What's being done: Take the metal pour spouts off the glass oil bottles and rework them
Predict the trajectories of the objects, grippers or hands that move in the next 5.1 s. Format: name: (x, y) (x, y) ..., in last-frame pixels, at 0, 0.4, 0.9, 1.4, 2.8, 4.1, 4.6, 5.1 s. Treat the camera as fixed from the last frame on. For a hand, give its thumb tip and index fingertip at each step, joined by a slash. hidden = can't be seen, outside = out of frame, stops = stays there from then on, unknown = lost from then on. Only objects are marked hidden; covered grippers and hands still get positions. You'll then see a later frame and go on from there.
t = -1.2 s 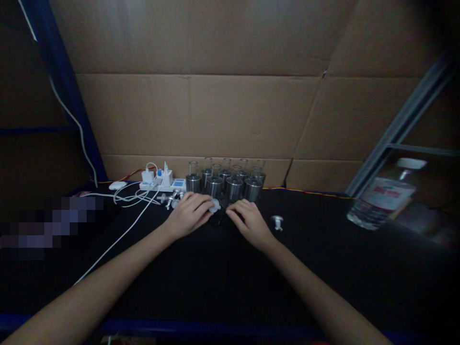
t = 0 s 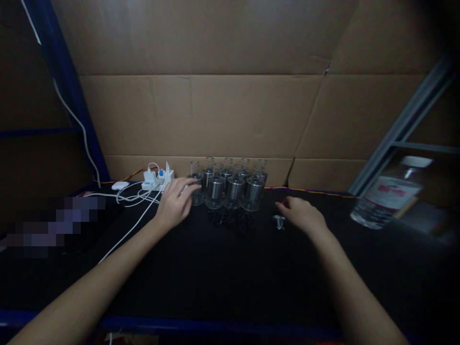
metal pour spout: (280, 222) (276, 212) (231, 220) (226, 223) (225, 216) (210, 218) (203, 211) (209, 216)
left hand: (188, 196)/(201, 186) (214, 228)/(227, 224) (221, 227)/(229, 213) (221, 225)/(226, 213) (223, 227)/(223, 218) (212, 218)/(219, 214) (205, 213)/(210, 210) (210, 217)/(216, 204)
right hand: (277, 202)/(282, 207) (269, 211)/(277, 211) (231, 210)/(226, 213) (228, 211)/(223, 223) (224, 224)/(218, 215) (218, 226)/(219, 223) (224, 218)/(221, 221) (222, 218)/(221, 216)

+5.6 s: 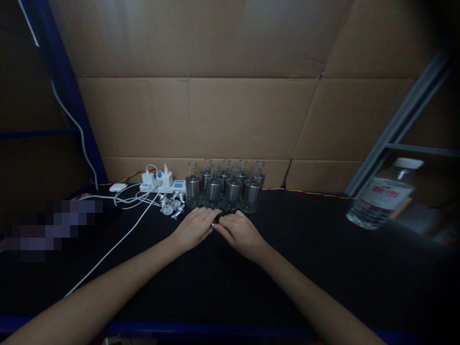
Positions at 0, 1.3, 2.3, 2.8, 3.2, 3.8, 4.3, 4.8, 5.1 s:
metal pour spout: (213, 225) (216, 224) (219, 224) (215, 225) (214, 228) (214, 232) (214, 236) (214, 232) (205, 218)
left hand: (215, 226)/(222, 213) (212, 226)/(214, 224) (217, 228)/(215, 226) (216, 222)/(218, 219) (216, 226)/(219, 222) (219, 235)/(219, 232) (217, 233)/(218, 230) (213, 229)/(218, 224) (205, 215)/(209, 212)
right hand: (216, 225)/(220, 232) (221, 227)/(219, 226) (222, 225)/(222, 225) (217, 221)/(221, 233) (217, 222)/(221, 238) (215, 235)/(223, 247) (216, 232)/(220, 242) (222, 224)/(229, 239) (244, 202)/(244, 215)

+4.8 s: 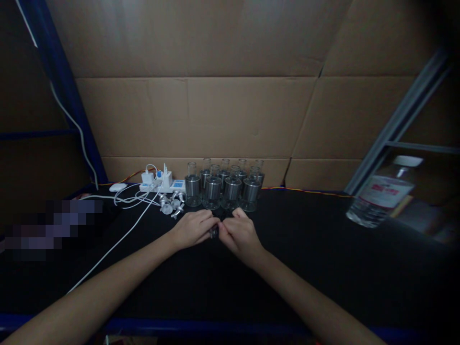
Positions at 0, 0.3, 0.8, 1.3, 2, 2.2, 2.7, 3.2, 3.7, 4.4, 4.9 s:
metal pour spout: (213, 231) (204, 217) (203, 212) (205, 214) (211, 220) (215, 219) (215, 221) (213, 221) (207, 221) (209, 222) (213, 220)
left hand: (212, 227)/(217, 223) (204, 214)/(208, 211) (203, 211)/(207, 206) (205, 216)/(209, 206) (214, 226)/(216, 212) (216, 227)/(219, 216) (216, 230)/(221, 216) (213, 225)/(216, 214) (214, 225)/(214, 213) (215, 227)/(217, 212) (217, 224)/(212, 217)
right hand: (221, 223)/(228, 238) (243, 201)/(243, 213) (222, 220)/(219, 216) (224, 211)/(219, 206) (214, 226)/(215, 225) (218, 221)/(217, 221) (221, 216)/(218, 212) (222, 216)/(220, 219) (217, 225)/(215, 225) (216, 227)/(214, 228) (221, 225)/(219, 224)

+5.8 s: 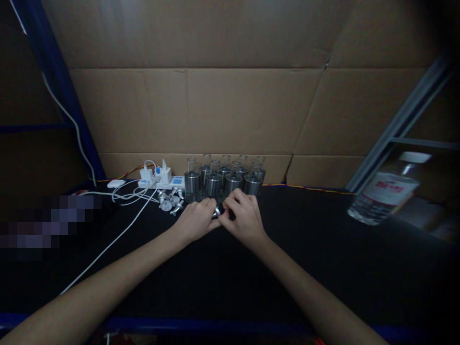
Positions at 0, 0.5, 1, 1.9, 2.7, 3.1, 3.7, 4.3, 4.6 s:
metal pour spout: (216, 212) (211, 219) (212, 218) (214, 217) (220, 214) (207, 212) (203, 206) (202, 203) (192, 195)
black rubber stopper: (221, 209) (215, 217) (216, 216) (218, 214) (227, 208) (273, 192) hidden hidden hidden
left hand: (223, 215)/(213, 211) (217, 222)/(211, 215) (217, 225)/(211, 215) (221, 220)/(214, 212) (221, 215)/(219, 203) (211, 212)/(205, 204) (207, 210)/(203, 202) (209, 210)/(204, 198) (199, 198)/(194, 192)
right hand: (226, 211)/(226, 211) (220, 221)/(217, 219) (215, 224)/(217, 223) (220, 215)/(223, 221) (227, 204)/(229, 211) (274, 184)/(275, 186) (263, 207)/(261, 209) (258, 204)/(259, 206) (257, 199)/(256, 201)

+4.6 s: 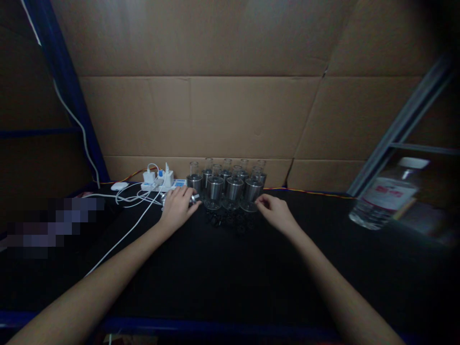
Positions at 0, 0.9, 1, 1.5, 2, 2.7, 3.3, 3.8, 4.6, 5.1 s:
metal pour spout: (194, 198) (186, 198) (183, 199) hidden hidden hidden hidden hidden hidden hidden
left hand: (201, 202)/(195, 195) (194, 204)/(185, 182) (195, 203)/(185, 181) (217, 231)/(219, 209) (217, 237)/(216, 199) (210, 218)/(207, 191) (209, 210)/(209, 210) (207, 210)/(211, 210) (217, 215)/(221, 208) (189, 202)/(181, 203)
right hand: (257, 203)/(256, 205) (250, 201)/(250, 204) (247, 200)/(247, 199) (226, 223)/(226, 204) (216, 239)/(220, 202) (213, 232)/(201, 220) (205, 247)/(207, 249) (252, 200)/(245, 201) (224, 217)/(226, 223) (238, 205)/(237, 211)

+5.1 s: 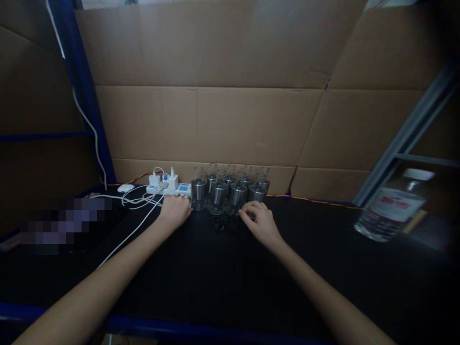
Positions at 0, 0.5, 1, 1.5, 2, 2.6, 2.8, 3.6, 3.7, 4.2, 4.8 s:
metal pour spout: hidden hidden (213, 208) (219, 218) (212, 212) (214, 212) (214, 213) (217, 216) stops
left hand: (194, 206)/(185, 207) (208, 219)/(204, 216) (211, 214)/(216, 209) (219, 225)/(217, 222) (214, 210)/(210, 212) (214, 212)/(212, 210) (215, 211)/(210, 210) (217, 212)/(216, 213) stops
right hand: (241, 210)/(241, 216) (218, 236)/(218, 234) (225, 226)/(224, 220) (223, 226)/(223, 222) (222, 228)/(220, 223) (229, 221)/(226, 219) (231, 219)/(228, 217) (223, 225)/(220, 224) (223, 226)/(220, 225) (221, 228)/(221, 226) (220, 226)/(221, 221)

